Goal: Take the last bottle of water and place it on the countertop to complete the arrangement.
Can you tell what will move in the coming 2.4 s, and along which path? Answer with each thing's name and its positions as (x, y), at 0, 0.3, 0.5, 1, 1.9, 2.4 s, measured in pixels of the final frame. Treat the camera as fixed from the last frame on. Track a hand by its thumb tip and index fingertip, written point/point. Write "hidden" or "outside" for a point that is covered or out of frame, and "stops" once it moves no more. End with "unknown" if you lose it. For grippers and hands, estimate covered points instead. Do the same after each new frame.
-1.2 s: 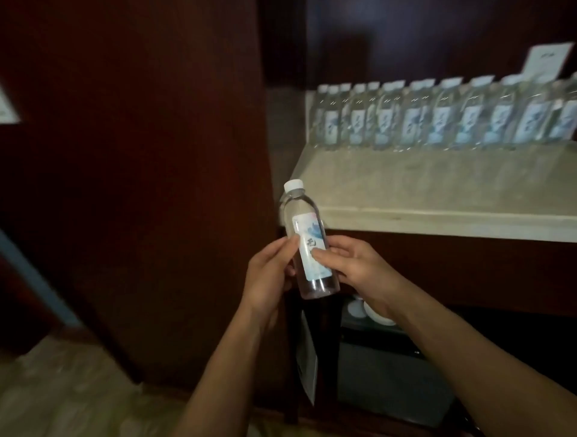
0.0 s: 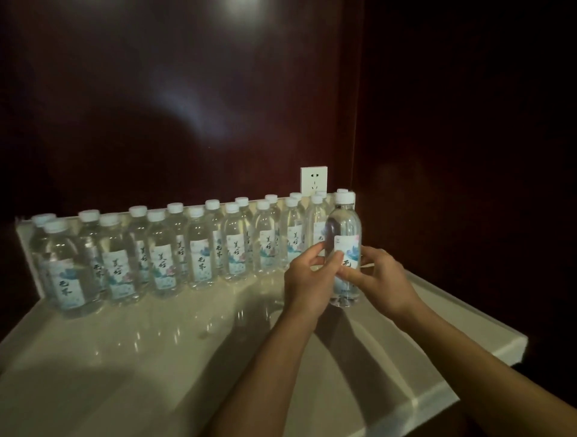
clear water bottle with white cap: (343, 250) (357, 237) (357, 235) (344, 233) (343, 226) (344, 227)
left hand: (340, 251)/(327, 240) (356, 235)/(342, 227) (355, 236)/(348, 227) (348, 237)/(337, 226) (355, 230)/(342, 225) (353, 232)/(351, 221)
right hand: (334, 266)/(339, 253) (352, 248)/(355, 242) (351, 247)/(353, 237) (343, 245)/(343, 231) (343, 233)/(337, 233) (344, 239)/(342, 231)

